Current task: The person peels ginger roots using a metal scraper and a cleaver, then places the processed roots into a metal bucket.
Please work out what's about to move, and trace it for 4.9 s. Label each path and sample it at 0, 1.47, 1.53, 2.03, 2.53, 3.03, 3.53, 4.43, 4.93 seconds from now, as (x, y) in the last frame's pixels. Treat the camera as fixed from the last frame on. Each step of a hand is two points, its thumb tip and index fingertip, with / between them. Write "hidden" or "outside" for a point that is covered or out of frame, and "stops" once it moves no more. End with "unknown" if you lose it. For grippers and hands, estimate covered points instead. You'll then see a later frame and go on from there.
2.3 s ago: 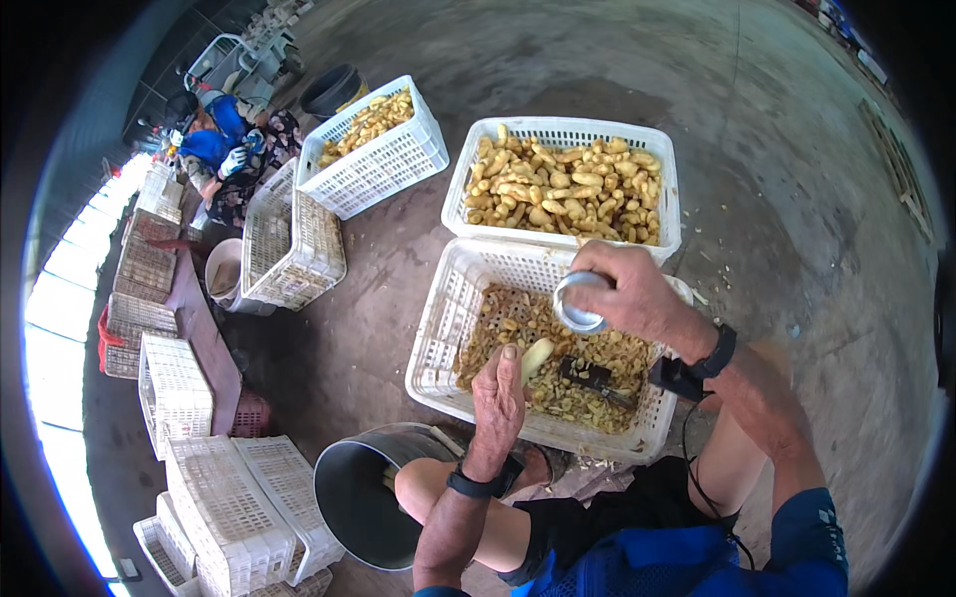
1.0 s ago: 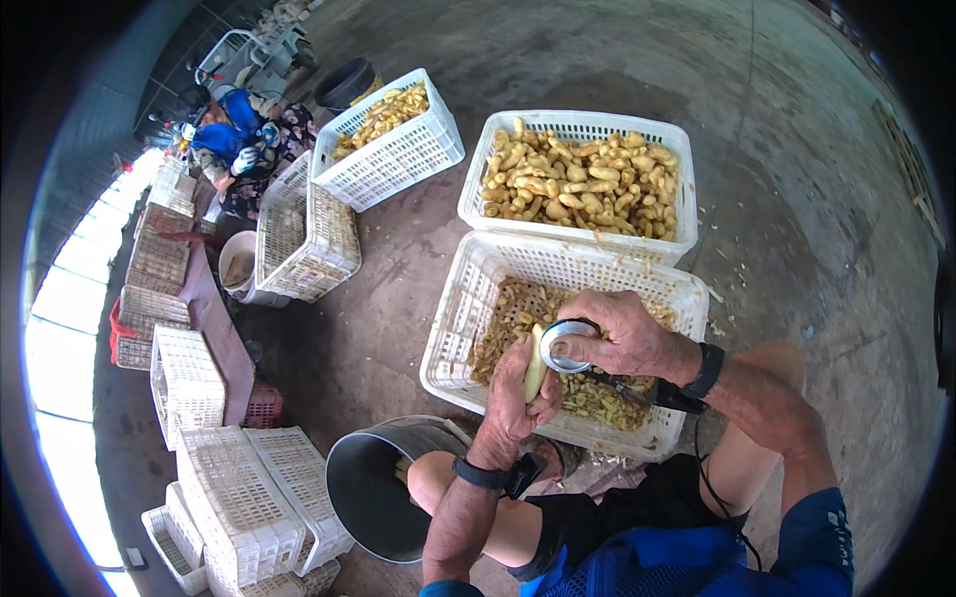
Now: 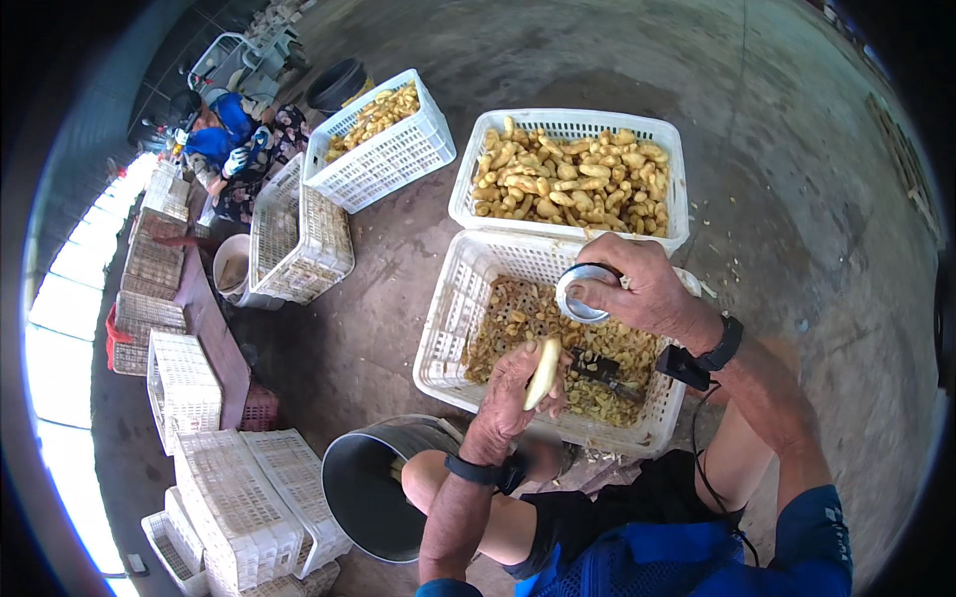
round metal scraper: (584, 293) (611, 416) stops
dark steel cleaver: (597, 369) (594, 371) (594, 369) (579, 328) (544, 367) (549, 355) (589, 310) (596, 283) (616, 269)
slender peeled ginger root: (544, 373) (466, 338) (462, 337) (510, 335) (544, 342) (531, 351) (518, 361) (574, 380) (584, 362)
left hand: (527, 345)/(560, 361) (447, 324)/(479, 318) (442, 322)/(476, 315) (502, 343)/(513, 338) (529, 372)/(536, 352) (533, 364)/(530, 350) (536, 374)/(516, 351) (571, 396)/(592, 389) (556, 367)/(549, 342)
right hand: (578, 289)/(586, 266) (619, 391)/(623, 392) (618, 392)/(622, 391) (601, 357)/(618, 347) (590, 388)/(592, 361) (589, 375)/(594, 355) (587, 366)/(590, 371) (580, 348)/(572, 331) (585, 342)/(584, 321)

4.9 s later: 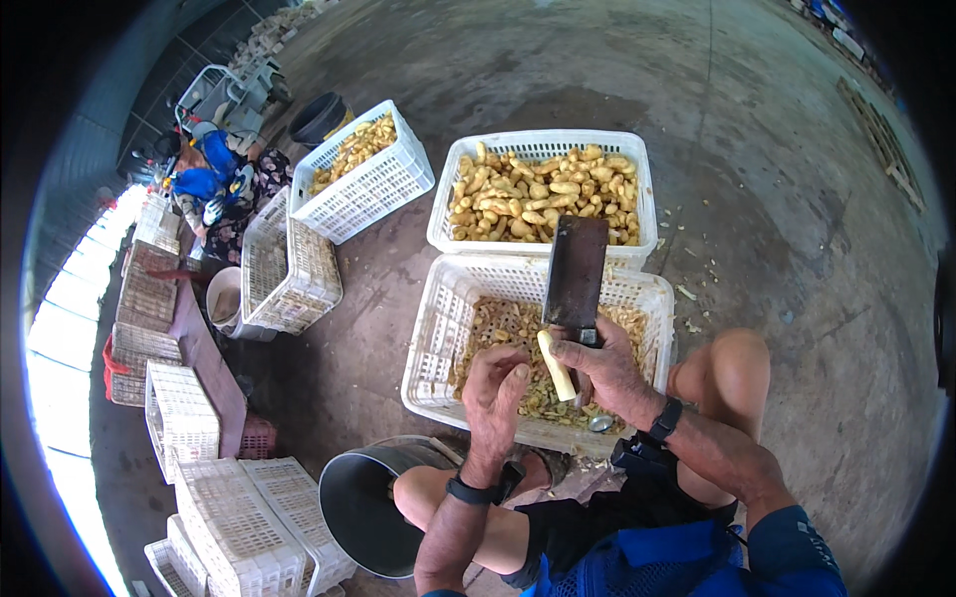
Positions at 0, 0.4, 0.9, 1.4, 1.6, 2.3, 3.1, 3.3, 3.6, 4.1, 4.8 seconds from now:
dark steel cleaver: (575, 276) (569, 291) (534, 351) (526, 364) (551, 331) (529, 343) (547, 317) (529, 360) (557, 315) (566, 357) (573, 398)
slender peeled ginger root: (557, 367) (543, 357) (510, 368) (510, 367) (510, 367) (502, 373) (511, 361) (510, 364) (513, 362) (343, 452) hidden
left hand: (530, 373)/(523, 351) (552, 373)/(546, 340) (524, 372)/(518, 348) (520, 382)/(526, 362) (507, 380)/(517, 356) (493, 358)/(509, 346) (496, 366)/(517, 344) (495, 364)/(515, 353) (498, 364)/(517, 347) (346, 459)/(345, 445) (368, 436)/(362, 425)
right hand: (556, 348)/(555, 329) (553, 357)/(554, 339) (567, 374)/(565, 345) (569, 375)/(565, 344) (575, 358)/(584, 344) (570, 369)/(567, 340) (585, 354)/(583, 324) (577, 377)/(570, 348) (587, 348)/(592, 339) (586, 397)/(588, 391) (540, 258)/(550, 262)

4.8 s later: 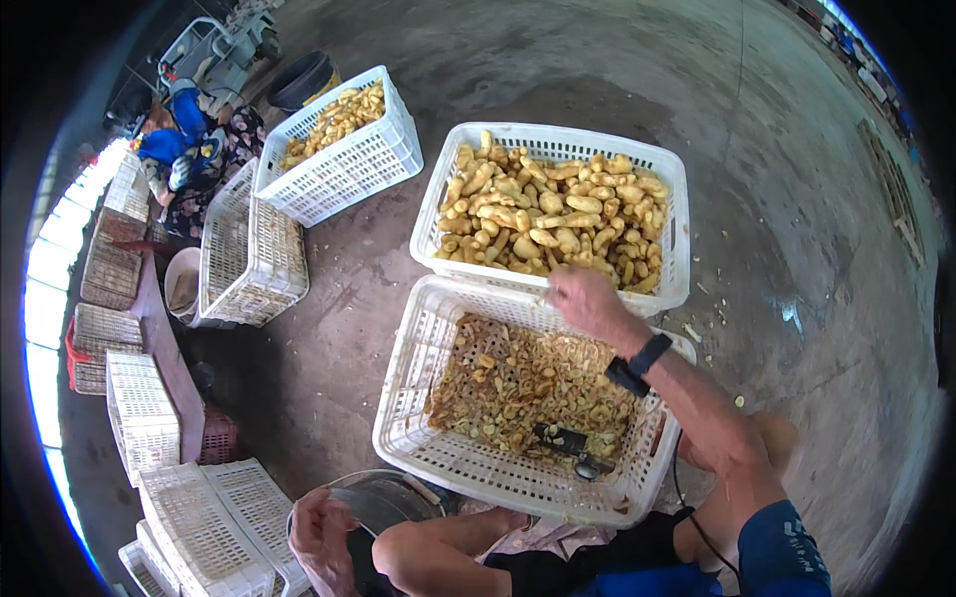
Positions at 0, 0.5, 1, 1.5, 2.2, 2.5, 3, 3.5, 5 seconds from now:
round metal scraper: (587, 470) (587, 470) (587, 470) (587, 470) (587, 470) (587, 470) hidden hidden (556, 463)
plump ginger root: hidden hidden (614, 241) (520, 409) (451, 419) (433, 414) (427, 429) (434, 432) (525, 458)
left hand: (342, 511)/(334, 496) (501, 427)/(493, 404) (535, 431)/(531, 410) (488, 409)/(520, 399) (414, 417)/(432, 389) (391, 396)/(428, 387) (385, 404)/(420, 389) (398, 405)/(428, 400) (503, 433)/(524, 443)
right hand: (551, 294)/(563, 301) (587, 209)/(588, 204) (618, 224)/(612, 215) (532, 398)/(515, 371) (492, 451)/(487, 425) (515, 402)/(517, 397) (574, 468)/(581, 463) (588, 469)/(596, 467) (561, 435)/(563, 410)

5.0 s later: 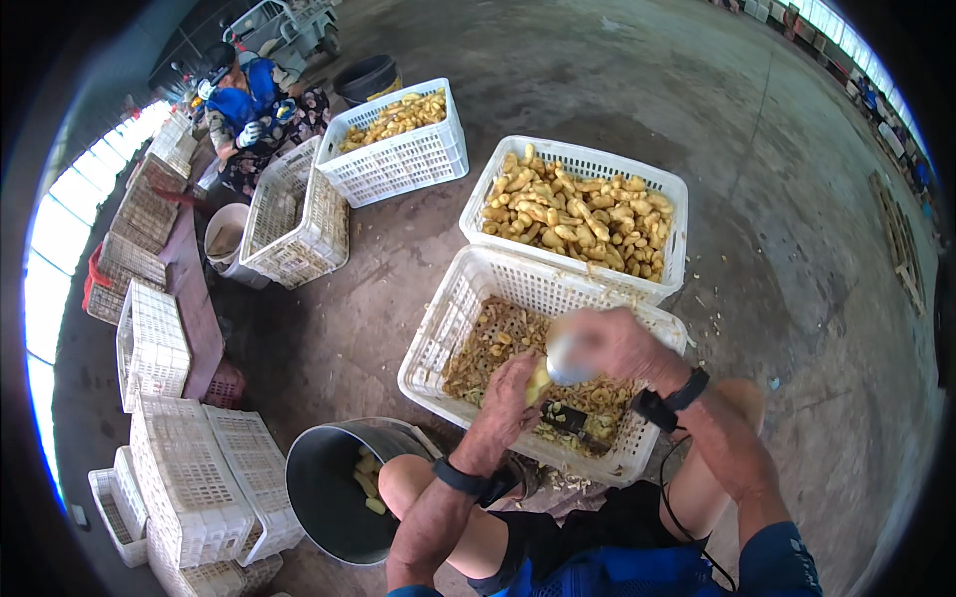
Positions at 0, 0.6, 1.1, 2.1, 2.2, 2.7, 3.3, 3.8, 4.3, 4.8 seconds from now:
round metal scraper: (569, 358) (644, 402) (676, 459) (674, 433) (679, 451) (648, 492) (652, 494) (676, 458) (658, 498) (652, 523)
plump ginger root: (538, 382) (548, 446) (564, 457) (556, 489) (557, 490) (558, 495) (559, 491) (558, 495) (576, 503) (558, 493)
left hand: (522, 356)/(538, 369) (536, 415)/(562, 437) (558, 416)/(577, 427) (545, 460)/(574, 478) (545, 459)/(573, 478) (548, 464)/(576, 480) (545, 467)/(568, 468) (544, 482)/(564, 473) (566, 485)/(579, 477) (541, 473)/(571, 476)
right hand: (572, 349)/(574, 331) (597, 392)/(597, 374) (611, 453)/(605, 428) (610, 429)/(609, 410) (614, 444)/(612, 425) (596, 477)/(596, 457) (596, 477)/(596, 456) (612, 453)/(613, 434) (605, 470)/(607, 445) (601, 517)/(597, 492)

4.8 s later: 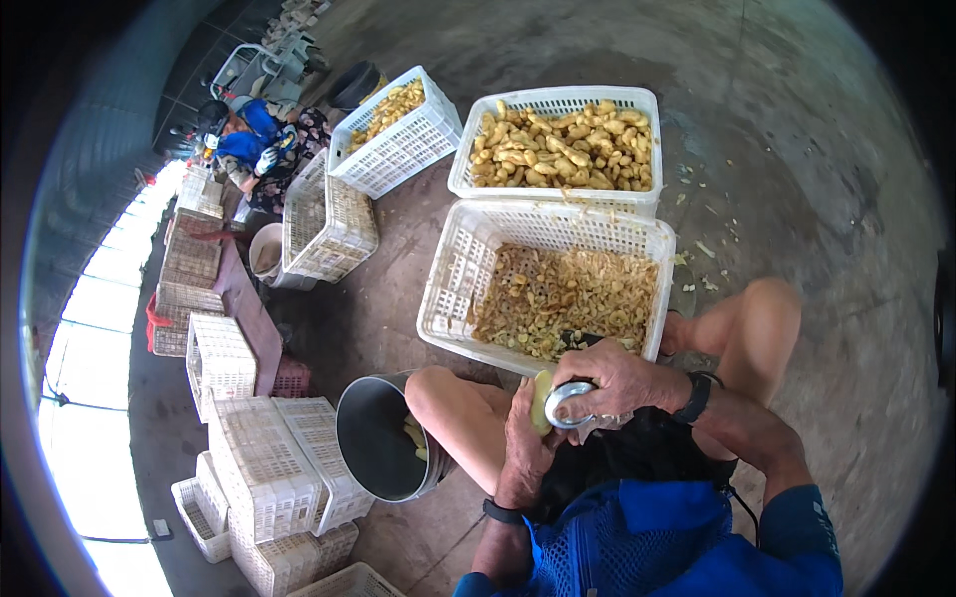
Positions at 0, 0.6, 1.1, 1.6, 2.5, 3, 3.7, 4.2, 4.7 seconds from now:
round metal scraper: (571, 404) (570, 387) (565, 412) (570, 399) (569, 415) (566, 415) (565, 382) (572, 397) (583, 349)
left hand: (519, 382)/(556, 387) (532, 390)/(564, 394) (524, 377)/(554, 380) (529, 383)/(561, 389) (531, 391)/(550, 386) (543, 393)/(561, 387) (535, 394)/(562, 390) stops
right hand: (562, 417)/(560, 392) (562, 390)/(563, 365) (557, 423)/(556, 401) (561, 403)/(562, 379) (562, 427)/(560, 407) (559, 425)/(558, 401) (556, 381)/(561, 362) (560, 405)/(565, 381) (568, 362)/(577, 344)

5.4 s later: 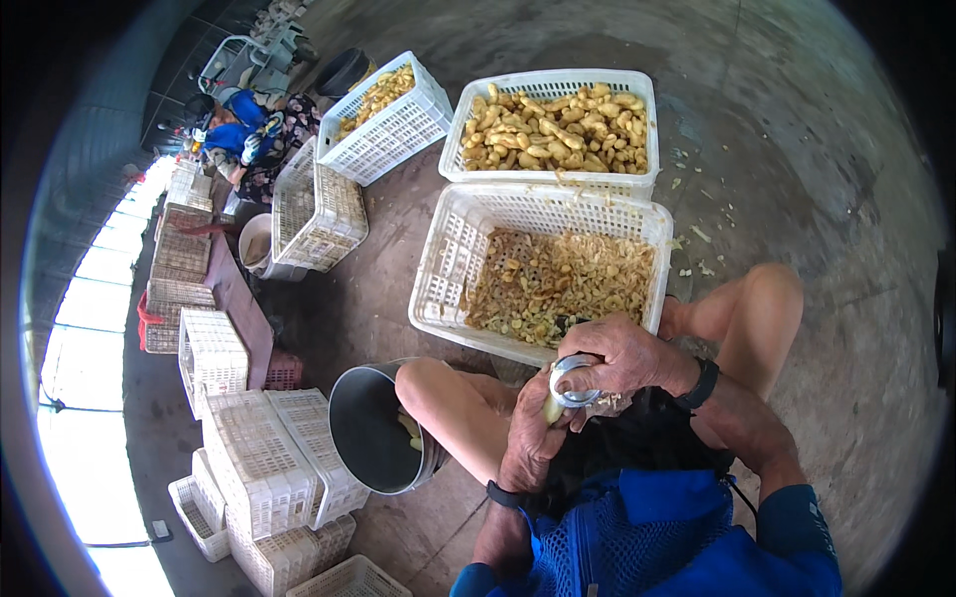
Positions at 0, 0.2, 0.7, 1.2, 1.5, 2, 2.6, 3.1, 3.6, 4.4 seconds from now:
round metal scraper: (575, 381) (619, 295) (609, 310) (605, 322) (581, 376) (588, 368) (600, 316) (599, 323) (598, 323) (570, 411)
plump ginger root: (554, 401) (542, 416) (547, 410) (551, 416) (557, 411) (533, 393) (548, 408) (551, 410) (551, 406) (548, 392)
left hand: (536, 369)/(569, 370) (523, 387)/(562, 396) (527, 383)/(561, 391) (535, 390)/(574, 396) (535, 387)/(567, 380) (511, 368)/(552, 377) (528, 381)/(564, 389) (533, 381)/(564, 382) (530, 375)/(570, 382) (560, 390)/(546, 366)
right hand: (564, 385)/(567, 362) (597, 314)/(605, 293) (584, 335)/(591, 311) (581, 356)/(586, 334) (568, 382)/(573, 357) (575, 382)/(580, 357) (581, 345)/(582, 320) (578, 353)/(580, 329) (578, 354)/(580, 330) (560, 428)/(557, 403)

